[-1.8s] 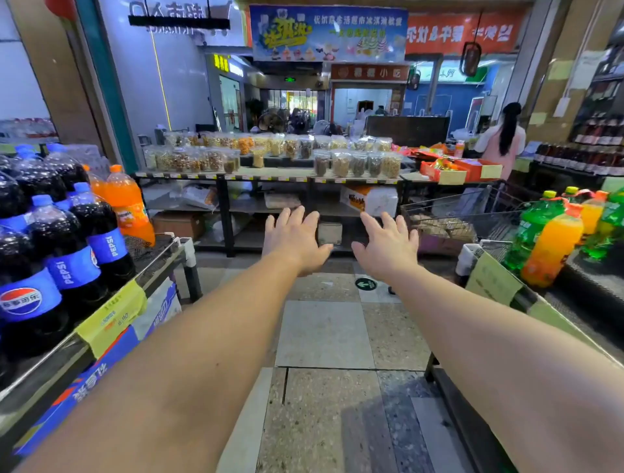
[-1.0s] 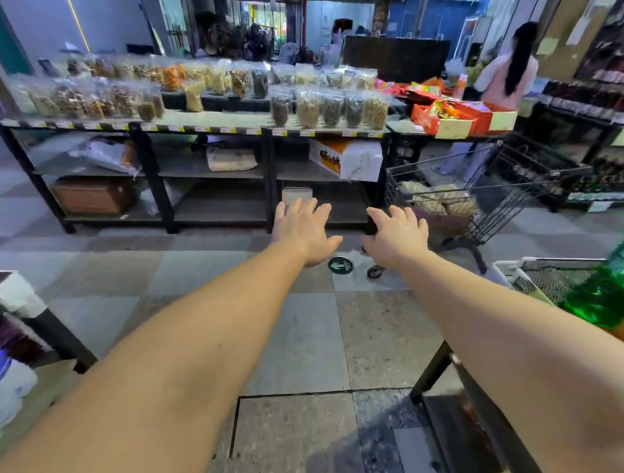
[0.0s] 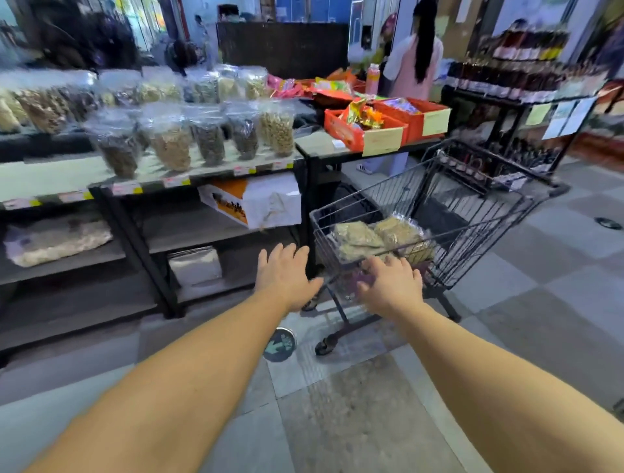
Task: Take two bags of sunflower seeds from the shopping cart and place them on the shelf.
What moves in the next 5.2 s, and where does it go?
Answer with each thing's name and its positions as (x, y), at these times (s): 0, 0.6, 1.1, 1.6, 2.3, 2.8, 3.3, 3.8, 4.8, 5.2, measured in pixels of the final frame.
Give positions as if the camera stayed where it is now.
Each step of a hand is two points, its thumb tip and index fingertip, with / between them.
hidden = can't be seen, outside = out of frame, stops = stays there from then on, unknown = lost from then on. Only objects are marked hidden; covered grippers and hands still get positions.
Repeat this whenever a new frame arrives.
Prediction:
clear bag of pale sunflower seeds: (363, 237) (363, 237) (363, 237) (363, 237) (361, 235) (361, 225) (377, 240) (381, 229) (175, 170) (57, 166)
clear bag of pale sunflower seeds: (345, 232) (345, 232) (345, 232) (345, 232) (345, 232) (345, 232) (354, 239) (353, 230) (125, 183) outside
left hand: (322, 274)/(304, 244) (340, 216)/(331, 201) (347, 215)/(340, 205) (354, 219)/(348, 215) (347, 232)/(345, 232) (349, 223)/(349, 225) (355, 229)/(340, 232) (354, 218)/(346, 229) (135, 184)/(121, 185) outside
right hand: (358, 281)/(367, 256) (372, 225)/(384, 212) (370, 224)/(382, 218) (368, 228)/(381, 232) (356, 232)/(358, 239) (356, 209)/(368, 228) (373, 228)/(390, 242) (374, 210)/(391, 235) (175, 169)/(174, 169) (52, 163)/(57, 165)

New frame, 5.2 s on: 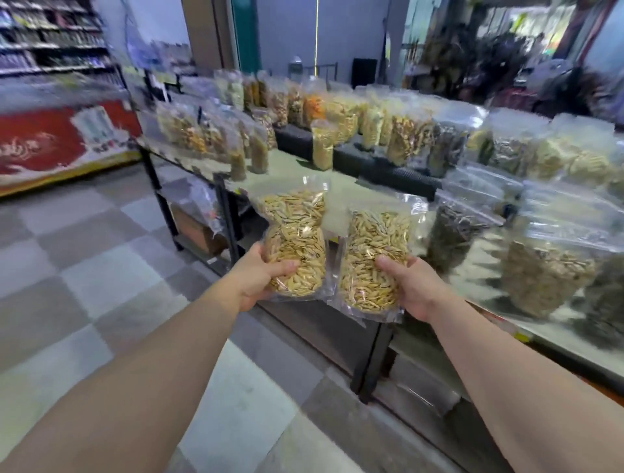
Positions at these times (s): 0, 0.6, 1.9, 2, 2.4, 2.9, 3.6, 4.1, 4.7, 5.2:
clear bag of pale sunflower seeds: (375, 258) (323, 176) (309, 161) (309, 159) (311, 146) (313, 151) (311, 149) (309, 138) stops
clear bag of pale sunflower seeds: (295, 241) (263, 179) (266, 152) (266, 153) (268, 150) (271, 160) (273, 157) (284, 157) (296, 157) (297, 158)
left hand: (304, 264)/(286, 245) (273, 192)/(262, 188) (263, 160)/(270, 166) (262, 160)/(269, 167) (264, 157)/(269, 164) (267, 165)/(270, 175) (270, 164)/(271, 172) (280, 170)/(280, 169) (288, 175)/(288, 165) (290, 175)/(288, 166)
right hand: (373, 259)/(376, 253) (320, 180)/(324, 179) (307, 165)/(315, 167) (308, 164)/(315, 164) (309, 153)/(314, 152) (306, 165)/(318, 160) (306, 166)/(320, 161) (280, 166)/(290, 165) (292, 172)/(302, 164) (292, 174)/(305, 167)

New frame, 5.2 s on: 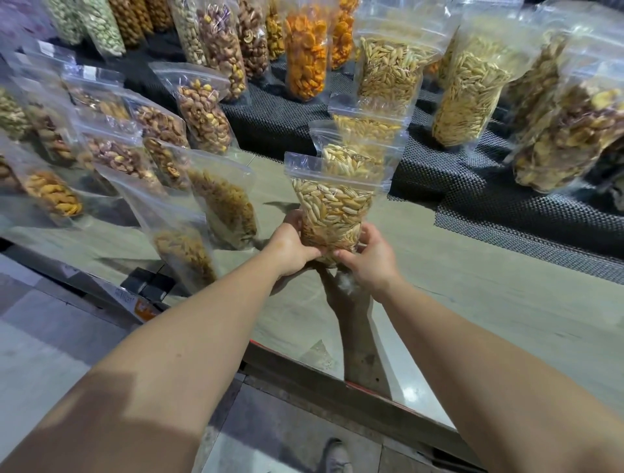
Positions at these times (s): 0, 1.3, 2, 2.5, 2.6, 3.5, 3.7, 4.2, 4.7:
left hand: (323, 252)/(304, 218) outside unknown
right hand: (332, 253)/(350, 224) outside unknown

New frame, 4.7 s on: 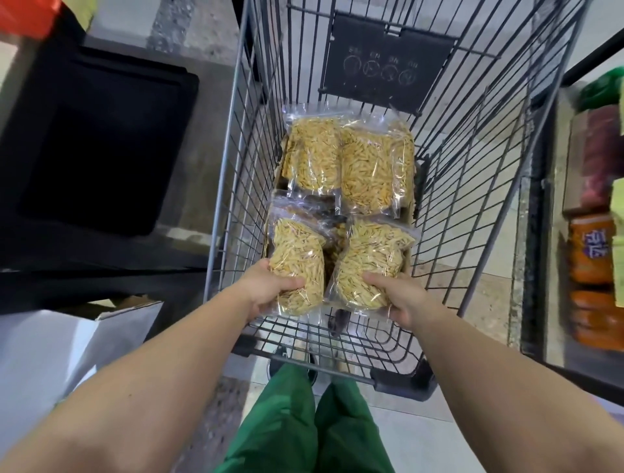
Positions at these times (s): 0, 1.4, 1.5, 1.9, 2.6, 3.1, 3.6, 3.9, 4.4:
right hand: (358, 280)/(369, 278) outside unknown

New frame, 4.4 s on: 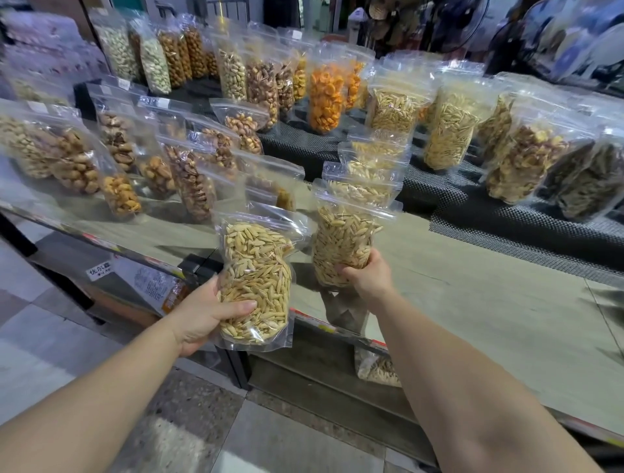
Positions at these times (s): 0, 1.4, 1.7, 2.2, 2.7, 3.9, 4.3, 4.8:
clear bag of pale sunflower seeds: (255, 282) (283, 275) (286, 278) (327, 258) (331, 262) (328, 266) (328, 266) hidden
clear bag of pale sunflower seeds: (344, 241) (351, 223) (350, 214) (350, 214) (350, 214) (350, 214) (350, 214) hidden
left hand: (265, 313)/(255, 277) (282, 309)/(273, 278) (292, 307)/(278, 278) (326, 282)/(311, 257) (320, 289)/(314, 257) (320, 305)/(300, 284) outside unknown
right hand: (338, 268)/(353, 249) (349, 255)/(363, 243) (346, 257)/(378, 242) (333, 289)/(343, 280) (335, 280)/(349, 262) (378, 311)/(406, 282) outside unknown

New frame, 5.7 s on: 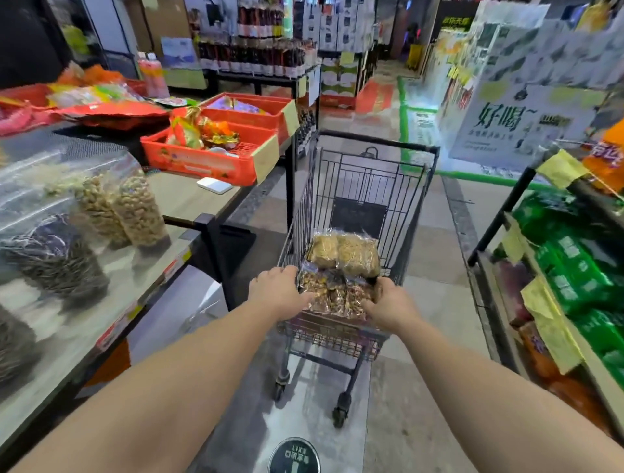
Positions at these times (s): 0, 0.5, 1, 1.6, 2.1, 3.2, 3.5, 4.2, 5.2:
clear bag of golden sunflower seeds: (354, 254) (354, 254) (354, 254) (352, 252) (350, 257) (315, 263) (310, 272) (322, 247) outside
clear bag of golden sunflower seeds: (325, 249) (325, 249) (325, 249) (325, 249) (325, 249) (325, 249) (328, 246) (353, 241) (20, 408)
left hand: (313, 292)/(293, 269) (326, 245)/(309, 237) (321, 231)/(310, 224) (327, 245)/(315, 240) (333, 249)/(320, 250) (322, 248)/(312, 264) (316, 254)/(308, 272) (329, 232)/(314, 241) outside
right hand: (359, 300)/(377, 278) (368, 246)/(379, 231) (359, 234)/(370, 226) (348, 251)/(366, 247) (344, 259)/(368, 256) (325, 244)/(327, 250) (324, 244)/(345, 245) (343, 237)/(356, 244) (19, 452)/(22, 418)

